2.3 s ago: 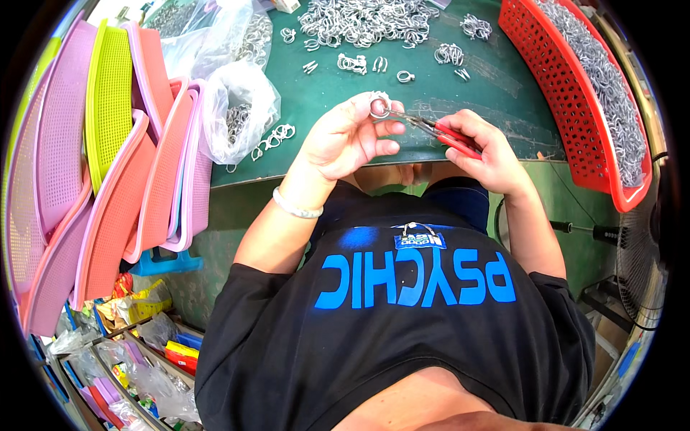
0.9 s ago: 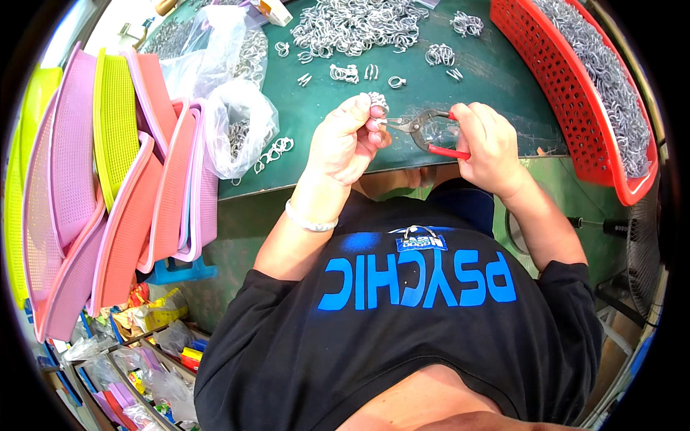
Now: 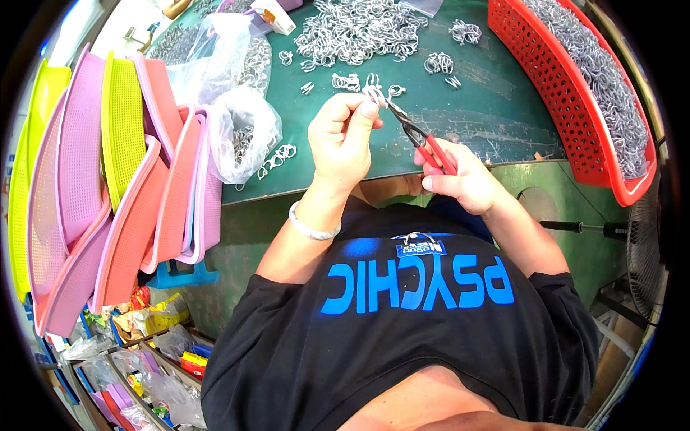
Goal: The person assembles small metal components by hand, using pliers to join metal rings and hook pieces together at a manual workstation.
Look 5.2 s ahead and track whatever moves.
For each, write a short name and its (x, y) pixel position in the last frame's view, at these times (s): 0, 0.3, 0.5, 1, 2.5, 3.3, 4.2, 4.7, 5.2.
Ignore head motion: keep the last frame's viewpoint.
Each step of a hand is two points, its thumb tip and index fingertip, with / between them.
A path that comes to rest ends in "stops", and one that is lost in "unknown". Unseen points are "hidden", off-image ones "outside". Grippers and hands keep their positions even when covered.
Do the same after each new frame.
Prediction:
red-handled pliers: (420, 140) (413, 149) (414, 153) (418, 145) (413, 153) (414, 144) (417, 130) (401, 143) (410, 143)
small bunch of interlocked metal rings: (373, 95) (371, 102) (369, 104) (369, 97) (366, 111) (360, 109) (361, 104) (358, 100) (354, 100)
left hand: (372, 105)/(377, 104) (364, 108)/(370, 106) (360, 109)/(367, 108) (358, 102)/(368, 106) (358, 115)/(364, 119) (346, 108)/(355, 105) (349, 103)/(355, 101) (346, 103)/(351, 101) (344, 100)/(349, 101)
right hand: (425, 184)/(421, 165) (424, 196)/(416, 178) (423, 203)/(415, 187) (423, 189)/(419, 174) (422, 192)/(420, 181) (427, 171)/(423, 154) (439, 155)/(431, 129) (413, 183)/(409, 172) (418, 167)/(413, 147)

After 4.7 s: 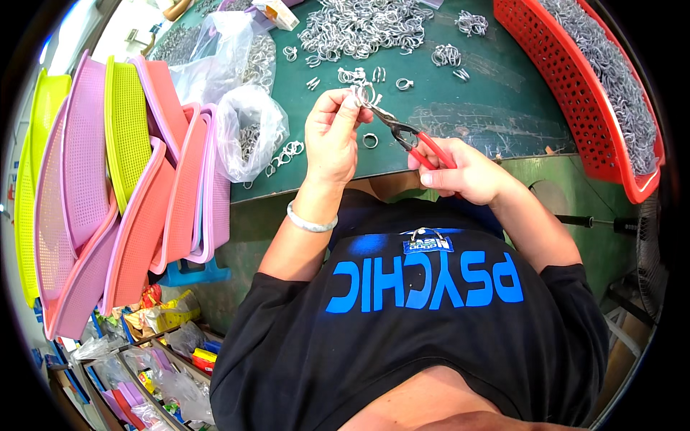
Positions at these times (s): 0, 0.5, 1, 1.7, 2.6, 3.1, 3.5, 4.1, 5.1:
red-handled pliers: (411, 138) (419, 137) (427, 141) (427, 134) (428, 153) (434, 153) (429, 158) (429, 150) (427, 149)
small bunch of interlocked metal rings: (365, 95) (362, 95) (368, 114) (371, 111) (374, 136) (379, 136) (379, 136) (379, 127) (382, 122)
left hand: (353, 99)/(358, 96) (351, 95)/(356, 96) (353, 106)/(370, 91) (361, 109)/(368, 96) (364, 131)/(363, 129) (367, 129)/(366, 132) (365, 126)/(366, 125) (370, 117)/(380, 116) (368, 112)/(376, 110)
right hand: (424, 178)/(419, 168) (428, 162)/(423, 142) (442, 166)/(431, 146) (448, 159)/(438, 131) (451, 173)/(438, 153) (450, 175)/(440, 156) (455, 195)/(441, 189) (454, 185)/(442, 177) (454, 185)/(439, 184)

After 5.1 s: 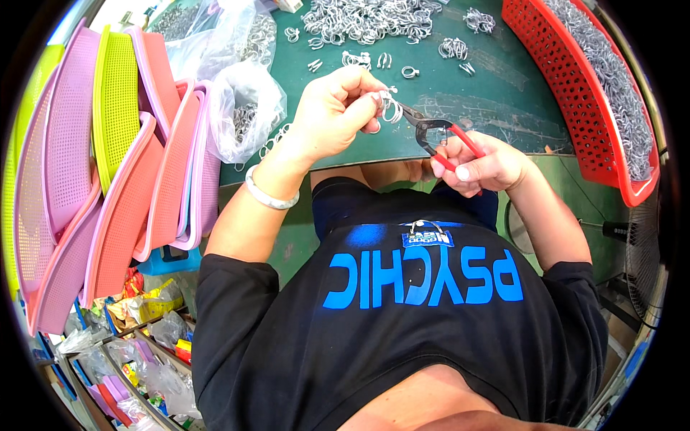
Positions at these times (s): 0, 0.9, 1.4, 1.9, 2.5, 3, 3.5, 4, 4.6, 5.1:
red-handled pliers: (437, 136) (485, 81) (477, 68) stops
small bunch of interlocked metal rings: (389, 107) (379, 94) (398, 91) (398, 92) (403, 89) (416, 106) (407, 94) (407, 101) (412, 113) (403, 98)
left hand: (376, 95)/(385, 94) (367, 88)/(370, 87) (382, 87)/(381, 85) (385, 93)/(387, 88) (400, 102)/(399, 77) (402, 112)/(401, 105) (392, 97)/(392, 99) (398, 109)/(396, 110) (403, 126)/(400, 124) (401, 112)/(400, 110)
right hand: (460, 175)/(443, 173) (485, 105)/(494, 72) (420, 103)/(427, 98) (417, 102)/(420, 96) (422, 95)/(429, 96) (435, 103)/(437, 105) (405, 113)/(419, 112) (413, 113)/(420, 114) (422, 117)/(424, 123) (412, 102)/(416, 104)

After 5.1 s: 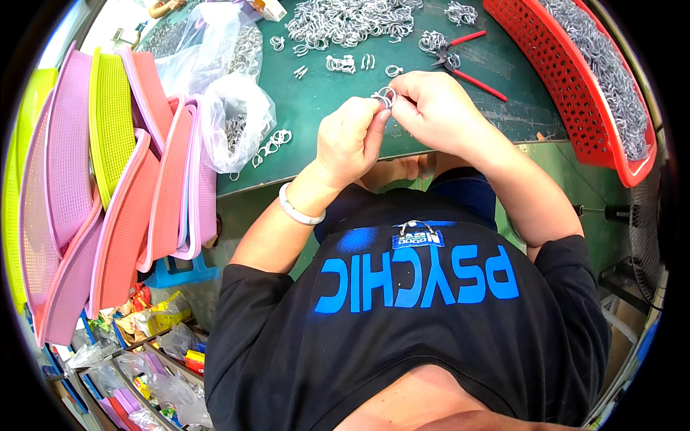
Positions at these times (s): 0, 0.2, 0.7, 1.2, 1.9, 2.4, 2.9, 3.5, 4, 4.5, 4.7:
left hand: (384, 112)/(382, 109) (375, 104)/(373, 102) (370, 100)/(367, 101) (373, 109)/(369, 108) (371, 102)/(374, 104) (371, 108)/(374, 105) (369, 107)/(370, 106) (367, 100)/(371, 103) stops
right hand: (394, 101)/(399, 102) (395, 103)/(394, 100) (393, 107)/(387, 100) (393, 118)/(391, 105) (397, 121)/(391, 107) (393, 110)/(390, 108) (398, 107)/(398, 105) (397, 108)/(396, 104) (392, 113)/(391, 114) (394, 110)/(393, 107) (401, 105)/(397, 104)

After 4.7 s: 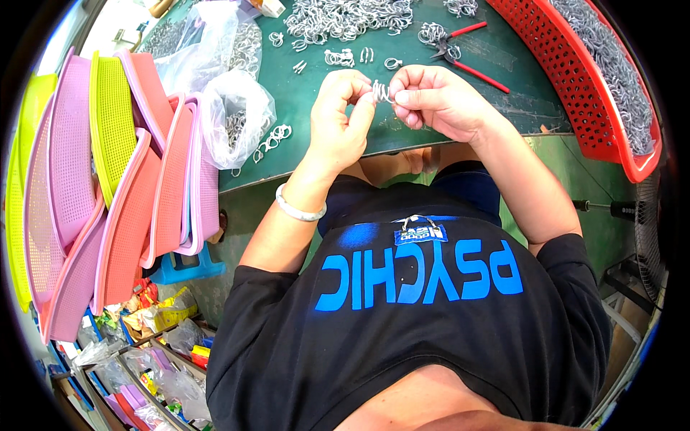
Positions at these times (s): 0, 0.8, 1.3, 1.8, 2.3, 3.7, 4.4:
small bunch of interlocked metal rings: (382, 93) (376, 87) (378, 93) (383, 93) (390, 102) (388, 75) (386, 70)
left hand: (367, 93)/(371, 95) (363, 89)/(370, 89) (369, 92)/(372, 92) (368, 89)/(372, 82) (374, 96)/(379, 87) (387, 92)/(382, 86) (383, 86)/(379, 78)
right hand: (399, 98)/(396, 97) (394, 96)/(394, 88) (393, 91)/(398, 86) (398, 82)/(401, 84) (397, 95)/(406, 97) (408, 77)/(405, 68) (410, 80)/(405, 69)

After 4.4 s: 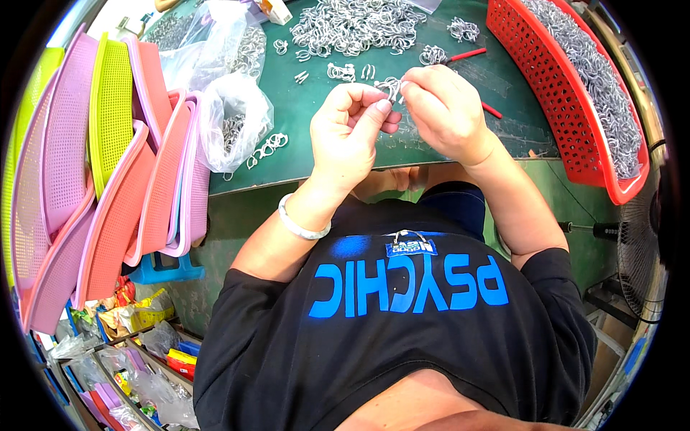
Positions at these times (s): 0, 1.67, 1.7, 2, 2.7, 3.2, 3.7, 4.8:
red-handled pliers: (460, 74) (460, 74) (460, 74) (460, 74) (460, 74) (460, 76) (463, 73) (475, 63)
small bunch of interlocked metal rings: (390, 88) (389, 93) (390, 93) (389, 98) (389, 105) (375, 107) (365, 104) (362, 99)
left hand: (385, 104)/(383, 96) (377, 103)/(380, 93) (377, 102)/(380, 93) (373, 103)/(379, 93) (380, 106)/(389, 101) (365, 100)/(380, 98) (354, 98)/(369, 95) (357, 101)/(356, 85)
right hand: (411, 100)/(409, 90) (412, 99)/(413, 93) (413, 99)/(413, 93) (408, 96)/(408, 91) (413, 100)/(410, 85) (469, 104)/(459, 48) (472, 85)/(463, 65) (486, 72)/(474, 52)

